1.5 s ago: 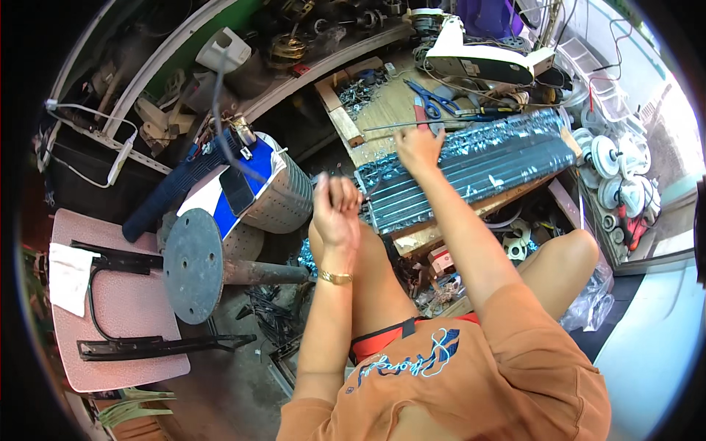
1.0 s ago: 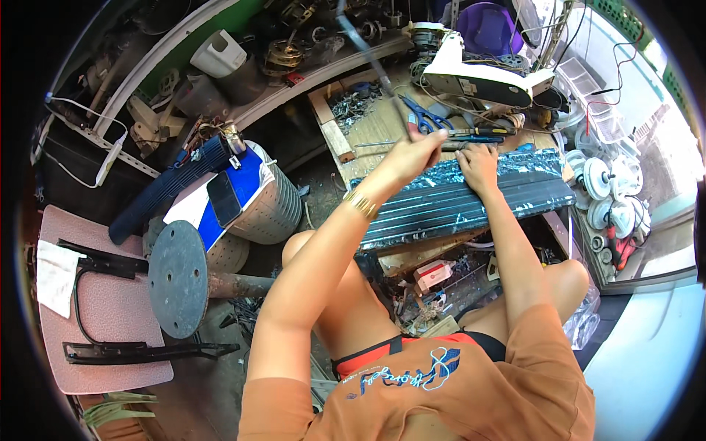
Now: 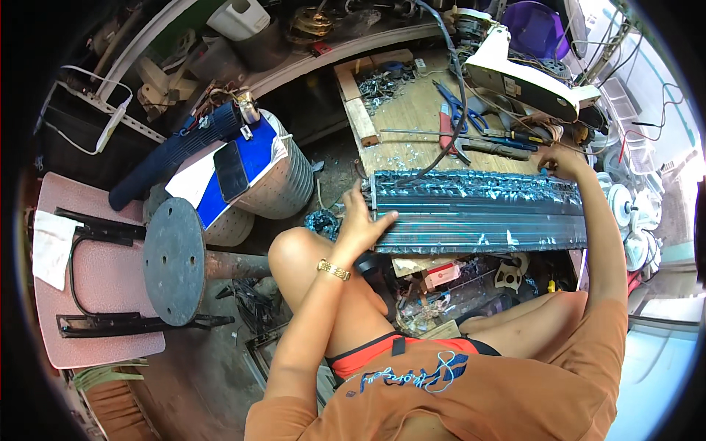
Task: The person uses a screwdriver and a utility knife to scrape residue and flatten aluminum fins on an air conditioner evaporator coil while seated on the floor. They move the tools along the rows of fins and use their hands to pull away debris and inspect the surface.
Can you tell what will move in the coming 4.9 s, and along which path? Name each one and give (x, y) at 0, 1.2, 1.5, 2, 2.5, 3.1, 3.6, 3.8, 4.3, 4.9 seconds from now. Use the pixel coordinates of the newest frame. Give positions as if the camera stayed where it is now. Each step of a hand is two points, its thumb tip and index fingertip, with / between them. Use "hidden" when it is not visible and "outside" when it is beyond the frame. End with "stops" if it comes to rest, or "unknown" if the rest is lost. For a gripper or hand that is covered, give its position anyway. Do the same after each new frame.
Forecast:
blue finned evaporator coil: (477, 212) (468, 209) (467, 209) (461, 208) (463, 208) (461, 208) (466, 204) (475, 202) (467, 199) (478, 190)
long screwdriver with blue and black handle: (547, 166) (463, 215) (452, 208) (444, 203) (436, 185) (445, 196) (438, 195) (445, 223) (426, 211) (421, 195)
left hand: (395, 216)/(356, 182) (394, 210)/(369, 195) (400, 216)/(372, 198) (402, 220)/(371, 195) (401, 215)/(374, 192) (399, 216)/(370, 191) (400, 217)/(373, 195) (403, 218)/(374, 195) (390, 216)/(357, 192) (467, 235)/(461, 190)
right hand: (552, 178)/(543, 170) (519, 255)/(499, 219) (512, 247)/(475, 214) (490, 232)/(444, 215) (470, 196)/(423, 181) (491, 218)/(442, 200) (488, 214)/(448, 196) (483, 264)/(466, 231) (498, 238)/(463, 217) (492, 212)/(455, 199)

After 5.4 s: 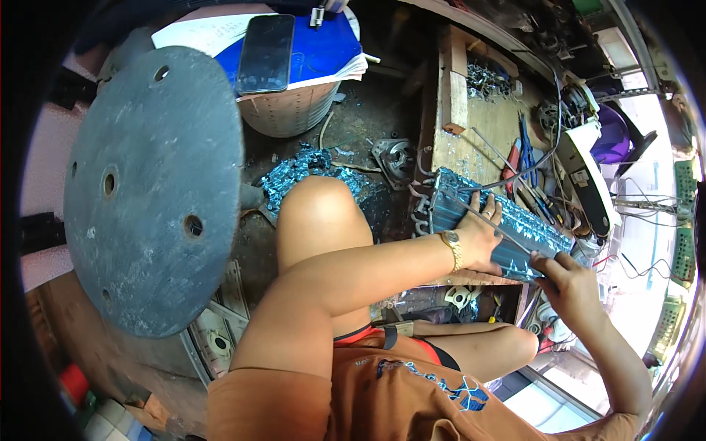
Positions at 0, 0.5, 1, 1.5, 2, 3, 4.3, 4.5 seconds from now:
long screwdriver with blue and black handle: (507, 236) (416, 272) (532, 323) (527, 284) (521, 246) (545, 259) (530, 265) (554, 266)
left hand: (495, 278)/(500, 239) (481, 274)/(500, 238) (473, 270)/(494, 232) (470, 273)/(496, 237) (483, 278)/(502, 237) (466, 278)/(494, 237) stops
right hand: (544, 285)/(533, 263) (506, 131)/(476, 98) (559, 204)/(552, 191) (540, 304)/(542, 283) (549, 289)/(547, 273) (536, 292)/(539, 266) (510, 296)/(522, 271) (529, 304)/(539, 278)

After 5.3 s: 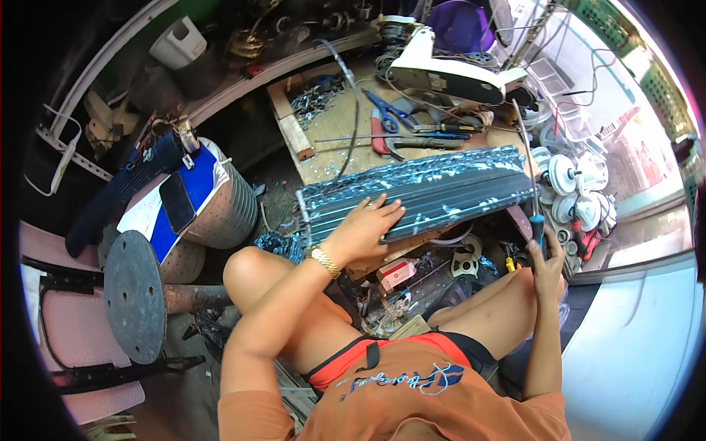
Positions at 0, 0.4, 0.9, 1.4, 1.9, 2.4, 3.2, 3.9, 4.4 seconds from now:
blue finned evaporator coil: (417, 194) (414, 212) (403, 211) (389, 211) (398, 212) stops
long screwdriver with blue and black handle: (533, 185) (468, 178) (402, 168) (409, 164) stops
red utility knife: (377, 132) (377, 132) (377, 132) (371, 120) (374, 102) (377, 81) (519, 232) (518, 255) (511, 252)
left hand: (383, 247)/(402, 209) (341, 243)/(375, 218) (347, 245)/(372, 221) (354, 252)/(372, 224) (185, 183)/(154, 183) (193, 169)/(157, 168) (391, 426)/(400, 425) outside outside
right hand: (530, 243)/(536, 229) (498, 197)/(493, 176) (414, 147)/(413, 139) (362, 132)/(373, 129) (372, 127)/(375, 123) (367, 91)/(383, 80) (525, 232)/(530, 212) (531, 250)/(525, 232) (520, 237)/(517, 228)

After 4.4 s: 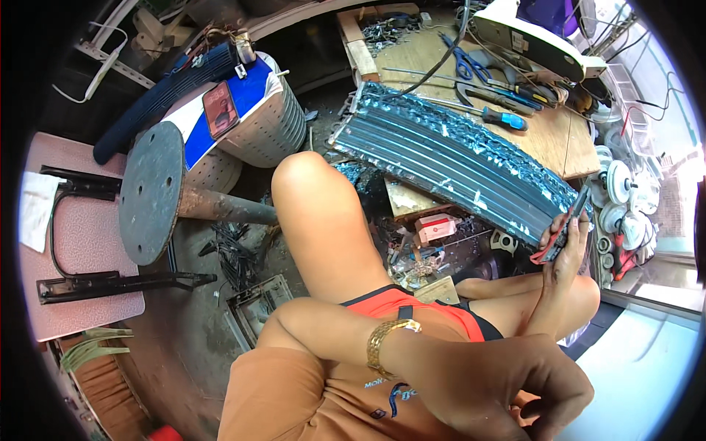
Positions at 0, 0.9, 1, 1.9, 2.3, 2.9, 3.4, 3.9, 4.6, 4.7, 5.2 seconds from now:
blue finned evaporator coil: (455, 160) (447, 158) (449, 159) (439, 157) (429, 156) (438, 156) (442, 155) (443, 152) (455, 160) stops
red utility knife: (560, 229) (378, 96) (380, 97) (371, 93) (377, 104) (400, 111) (428, 119) (453, 132) (534, 124) (522, 123) (538, 135)
left hand: outside/(505, 435) (364, 89)/(367, 92) (365, 89)/(369, 91) (360, 87)/(361, 90) (355, 86)/(357, 90) (354, 86)/(357, 87) (358, 88)/(359, 89) (355, 86)/(360, 90) (357, 85)/(360, 87) (348, 88)/(351, 90) (354, 95)/(357, 100)
right hand: (573, 217)/(571, 207) (391, 106)/(393, 101) (387, 103)/(389, 98) (377, 103)/(376, 100) (387, 110)/(387, 110) (411, 118)/(409, 116) (437, 127)/(434, 125) (462, 140)/(460, 135) (536, 132)/(536, 121) (523, 132)/(519, 117) (498, 124)/(498, 109)

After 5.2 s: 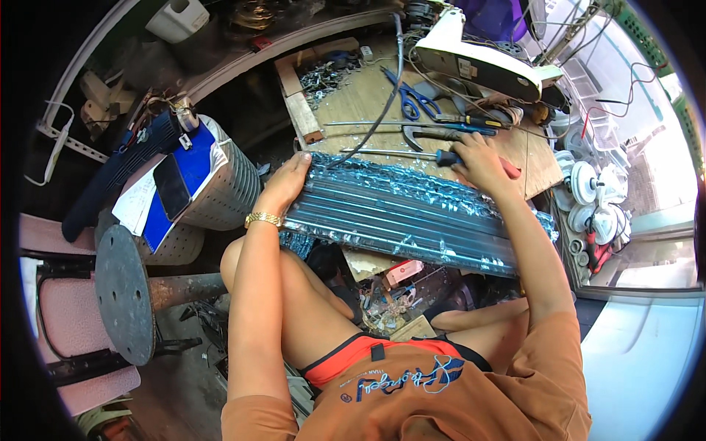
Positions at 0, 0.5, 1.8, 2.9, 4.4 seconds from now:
blue finned evaporator coil: (410, 212) (398, 212) (391, 205) (390, 205) (381, 203)
long screwdriver with blue and black handle: (425, 155) (444, 206) (368, 165) (369, 168) (359, 160)
right hand: (457, 163)/(456, 148) (506, 238)/(489, 214) (450, 199)/(422, 181) (448, 202)/(422, 182) (439, 196)/(410, 178)

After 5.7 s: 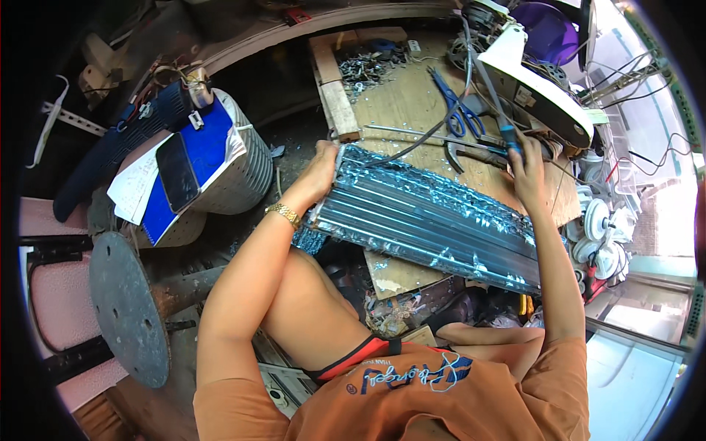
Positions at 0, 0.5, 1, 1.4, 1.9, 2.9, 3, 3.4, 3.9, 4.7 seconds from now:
blue finned evaporator coil: (428, 216) (432, 213) (424, 214) (420, 214) (422, 215) (412, 217) (413, 217) (417, 208) (430, 211) (425, 213)
long screwdriver with blue and black handle: (496, 105) (464, 135) stops
red utility knife: hidden (520, 191) (379, 167) (366, 172) (361, 153) (370, 175) (372, 175) (411, 190) (471, 218) hidden
left hand: (333, 145)/(335, 151) (343, 144)/(340, 151) (345, 141)/(346, 143) (348, 140)/(349, 142) (350, 139)/(352, 145) (342, 139)/(339, 138) (344, 139)/(341, 140) (345, 137)/(333, 132) (340, 137)/(342, 138) (339, 141)/(337, 138)
right hand: (517, 153)/(521, 135) (526, 196)/(528, 188) (384, 179)/(393, 171) (368, 180)/(379, 168) (371, 172)/(374, 164) (379, 179)/(382, 176) (384, 181)/(387, 178) (421, 193)/(421, 190) (476, 220)/(478, 216) (491, 132)/(486, 122)

